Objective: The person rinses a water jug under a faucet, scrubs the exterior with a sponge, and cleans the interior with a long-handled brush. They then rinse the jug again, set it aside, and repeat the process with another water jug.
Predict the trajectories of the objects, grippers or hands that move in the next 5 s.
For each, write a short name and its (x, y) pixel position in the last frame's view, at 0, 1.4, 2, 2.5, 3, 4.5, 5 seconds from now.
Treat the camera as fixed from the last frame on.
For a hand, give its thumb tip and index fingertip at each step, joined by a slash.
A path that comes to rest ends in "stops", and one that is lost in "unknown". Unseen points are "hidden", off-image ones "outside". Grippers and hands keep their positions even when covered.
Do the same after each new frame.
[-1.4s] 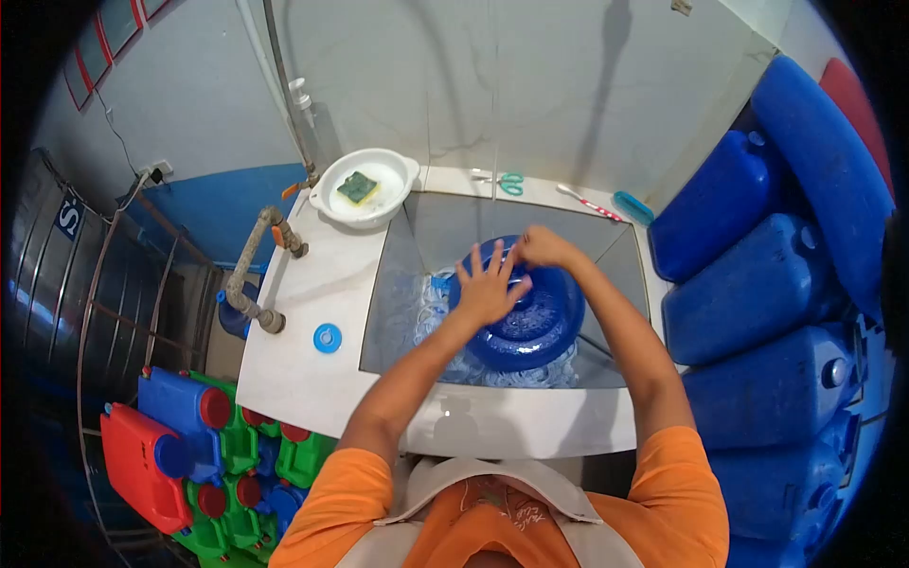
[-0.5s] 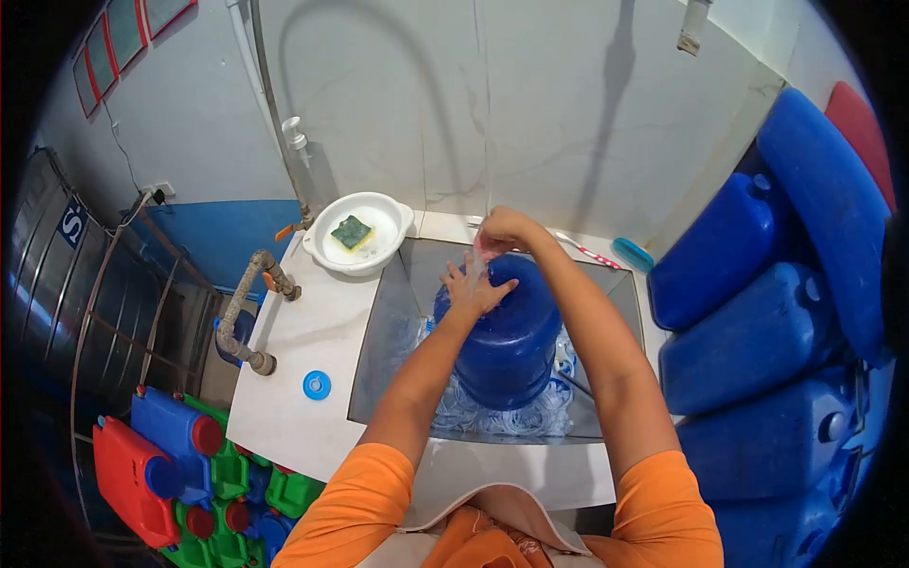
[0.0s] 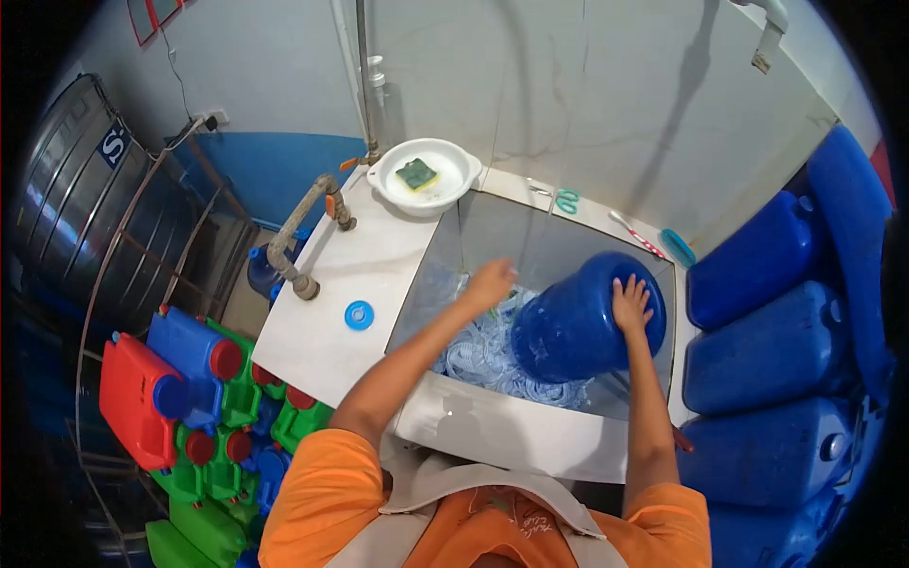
blue round water jug: (585, 321) (575, 328) (628, 248) (631, 240) (622, 210) (563, 268) (578, 322)
left hand: (516, 269)/(512, 262) (558, 288)/(556, 289) (554, 255)/(565, 277) (533, 267)/(544, 288) (607, 262)/(613, 259) (432, 206)/(444, 202) (645, 324)/(632, 291)
right hand: (615, 276)/(635, 271) (639, 323)/(643, 325) (679, 307)/(657, 294) (688, 311)/(654, 291) (704, 296)/(681, 271) (678, 353)/(648, 346) (701, 352)/(684, 342)

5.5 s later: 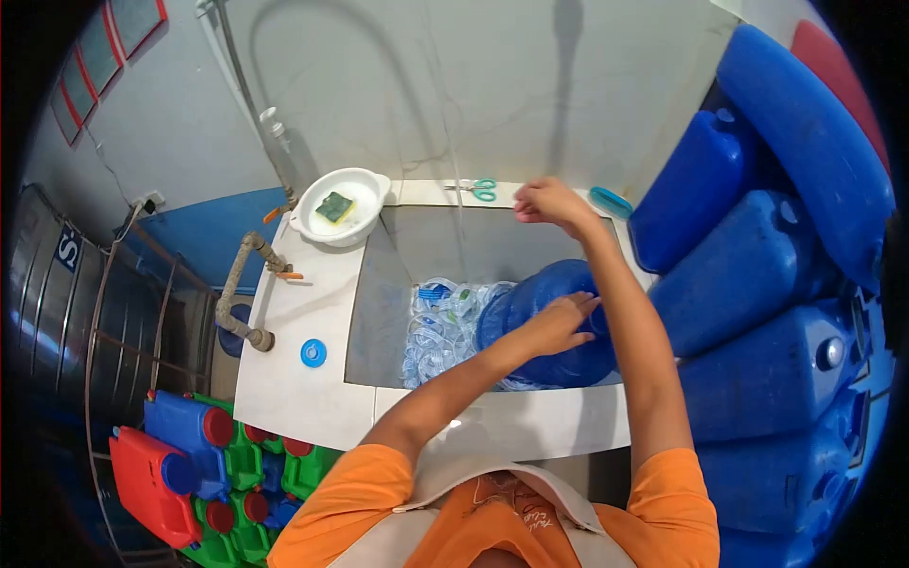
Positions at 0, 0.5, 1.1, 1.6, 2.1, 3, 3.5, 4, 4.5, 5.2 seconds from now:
blue round water jug: (547, 324) (546, 326) (546, 326) (546, 326) (548, 319) (489, 318) (317, 426) outside hidden hidden
light blue jug cap: (313, 352) (378, 292) (466, 217) (549, 262) (609, 307) (464, 309) outside hidden hidden hidden
left hand: (591, 331)/(600, 297) (336, 334)/(331, 325) (459, 187)/(470, 192) (557, 244)/(556, 249) (627, 289)/(628, 289) (476, 318)/(453, 294) outside unknown
right hand: (520, 189)/(518, 197) (455, 204)/(458, 209) (455, 188)/(454, 189) (593, 217)/(587, 217) (636, 296)/(621, 289) (542, 284)/(526, 274) (451, 390)/(428, 335) outside unknown

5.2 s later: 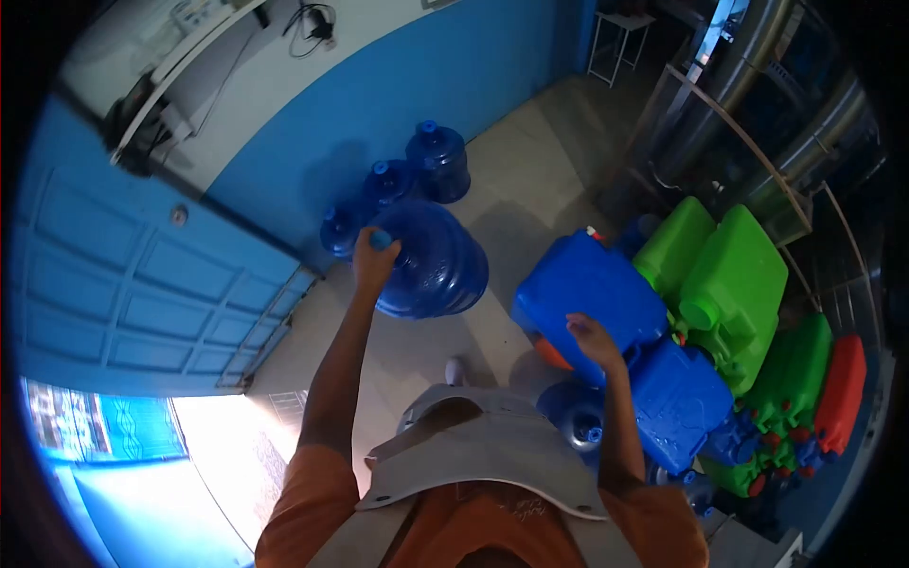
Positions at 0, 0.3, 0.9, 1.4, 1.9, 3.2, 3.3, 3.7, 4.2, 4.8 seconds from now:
blue round water jug: (426, 260) (482, 159) (486, 136) (479, 136) (479, 136) hidden hidden hidden hidden hidden
light blue jug cap: (381, 240) (462, 118) (487, 102) (476, 100) (476, 100) hidden hidden hidden hidden hidden
blue round water jug marked OFFICE: (575, 415) (575, 415) (575, 415) (575, 415) (575, 415) outside outside hidden hidden hidden
blue jug cap with center hole: (592, 435) (592, 435) (592, 435) (592, 435) (592, 435) outside hidden hidden hidden hidden
left hand: (400, 240)/(382, 229) (470, 115)/(459, 101) (490, 99)/(487, 88) (496, 144)/(496, 133) (605, 347)/(615, 346) outside unknown
right hand: (571, 321)/(568, 314) (541, 249)/(542, 247) (541, 187)/(544, 192) (542, 196)/(546, 198) (579, 439)/(582, 439) outside outside unknown

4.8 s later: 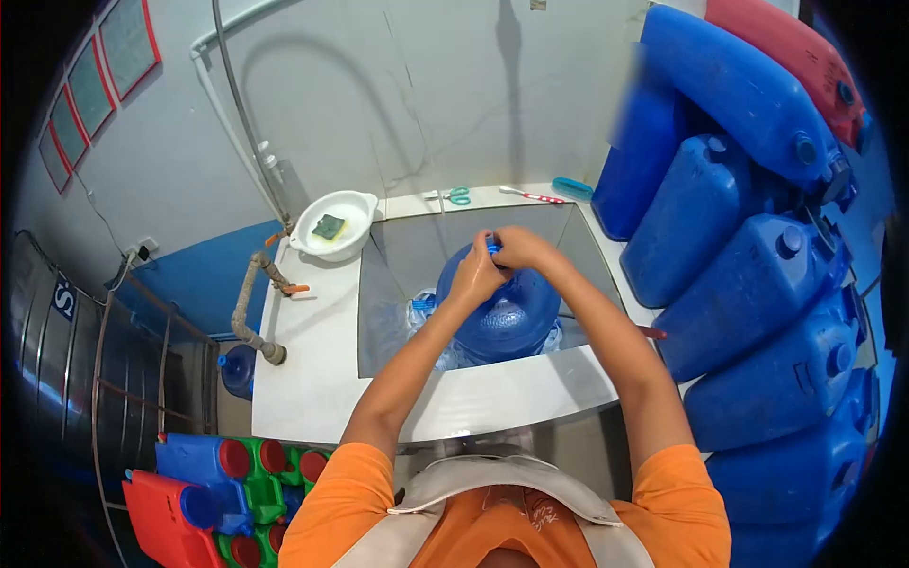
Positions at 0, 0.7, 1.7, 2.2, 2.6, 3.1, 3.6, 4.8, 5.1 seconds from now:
blue round water jug marked OFFICE: (498, 302) (505, 298) (505, 295) (510, 284) (513, 285) (513, 284) (480, 290) (421, 306) (433, 294)
blue jug cap with center hole: (491, 246) (504, 273) (504, 280) (508, 273) (510, 272) (507, 274) (448, 283) (383, 297) (383, 293)
yellow and green sponge: (330, 227) (330, 227) (330, 227) (330, 227) (330, 227) (330, 227) (330, 227) (326, 230) (365, 226)
plastic cap seal scrap: hidden (501, 268) (506, 261) (553, 255) hidden hidden hidden hidden hidden
left hand: (513, 268)/(488, 229) (506, 268)/(501, 261) (500, 254)/(502, 262) (514, 271)/(504, 263) (514, 271)/(504, 262) (520, 274)/(507, 259) (451, 265)/(451, 271) (390, 289)/(387, 294) (388, 287)/(386, 291)
right hand: (493, 254)/(500, 244) (512, 272)/(516, 272) (507, 266)/(517, 266) (563, 249)/(556, 242) (524, 249)/(516, 263) (530, 258)/(525, 281) (549, 239)/(550, 239) (329, 236)/(323, 223) (368, 208)/(364, 205)

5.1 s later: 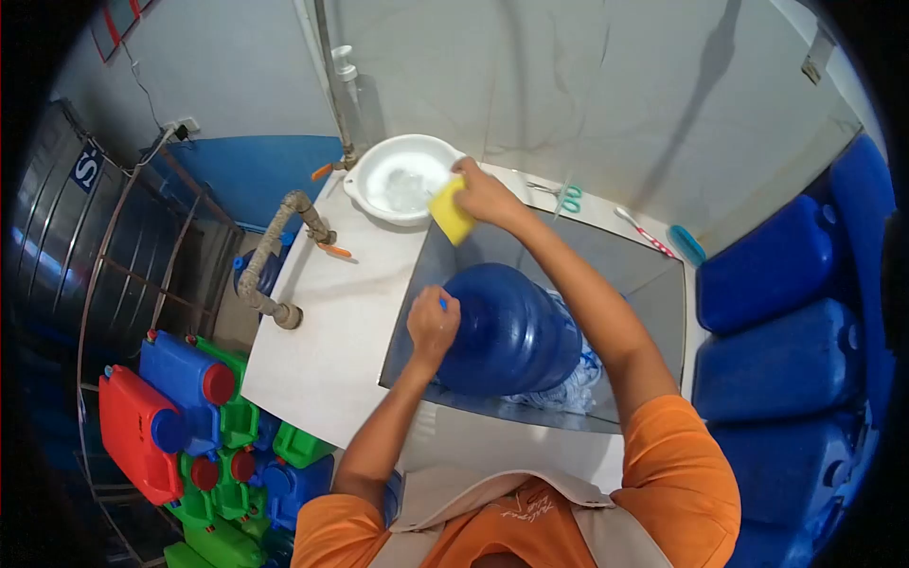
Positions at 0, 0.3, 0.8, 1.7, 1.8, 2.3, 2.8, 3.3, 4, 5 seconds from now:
blue round water jug marked OFFICE: (504, 331) (512, 330) (538, 330) (532, 338) (552, 339) (561, 336) (559, 341) (556, 342) (547, 342) (533, 338)
blue jug cap with center hole: (443, 304) (456, 286) (477, 294) (454, 314) (490, 320) (496, 322) (491, 326) (483, 319) (466, 311) (451, 304)
yellow and green sponge: (450, 212) (499, 289) (522, 318) (558, 327) (563, 276) (557, 277) (570, 294) (574, 303) (560, 295) (568, 318)
left hand: (451, 293)/(446, 296) (465, 278)/(461, 280) (500, 293)/(495, 275) (466, 302)/(457, 301) (512, 318)/(496, 306) (515, 320)/(506, 300) (505, 316)/(506, 301) (505, 322)/(508, 307) (483, 306)/(476, 304) (465, 299)/(460, 304)
right hand: (462, 189)/(458, 179) (495, 305)/(506, 277) (516, 343)/(508, 323) (568, 316)/(564, 305) (567, 280)/(558, 273) (560, 277)/(550, 277) (573, 295)/(566, 293) (575, 304)/(569, 306) (564, 309)/(561, 302) (564, 328)/(571, 314)

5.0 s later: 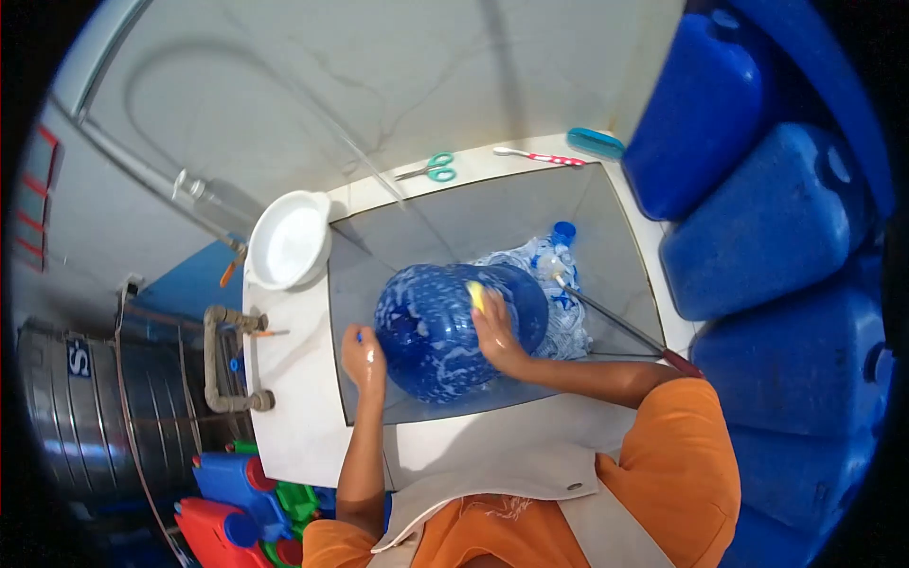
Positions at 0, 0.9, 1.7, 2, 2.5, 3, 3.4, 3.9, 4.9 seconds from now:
blue round water jug marked OFFICE: (454, 329) (434, 351) (450, 299) (456, 295) (450, 309) (445, 322) (440, 318) (436, 316) (417, 333)
blue jug cap with center hole: (359, 338) (385, 361) (385, 225) (399, 230) (402, 265) hidden hidden hidden (286, 372)
yellow and green sponge: (476, 295) (323, 288) (297, 246) stops
left hand: (368, 328)/(370, 333) (386, 346)/(383, 345) (383, 216)/(377, 213) (399, 211)/(398, 210) (391, 241)/(402, 241) (360, 267)/(386, 259) (355, 262)/(378, 256) (348, 255)/(369, 247) (302, 365)/(293, 362)
right hand: (474, 309)/(478, 290) (324, 282)/(316, 276) (389, 198)/(384, 203) (380, 194)/(379, 202) (373, 221)/(392, 225) (360, 259)/(382, 260) (350, 257)/(374, 257) (344, 254)/(363, 249) (377, 297)/(364, 295)

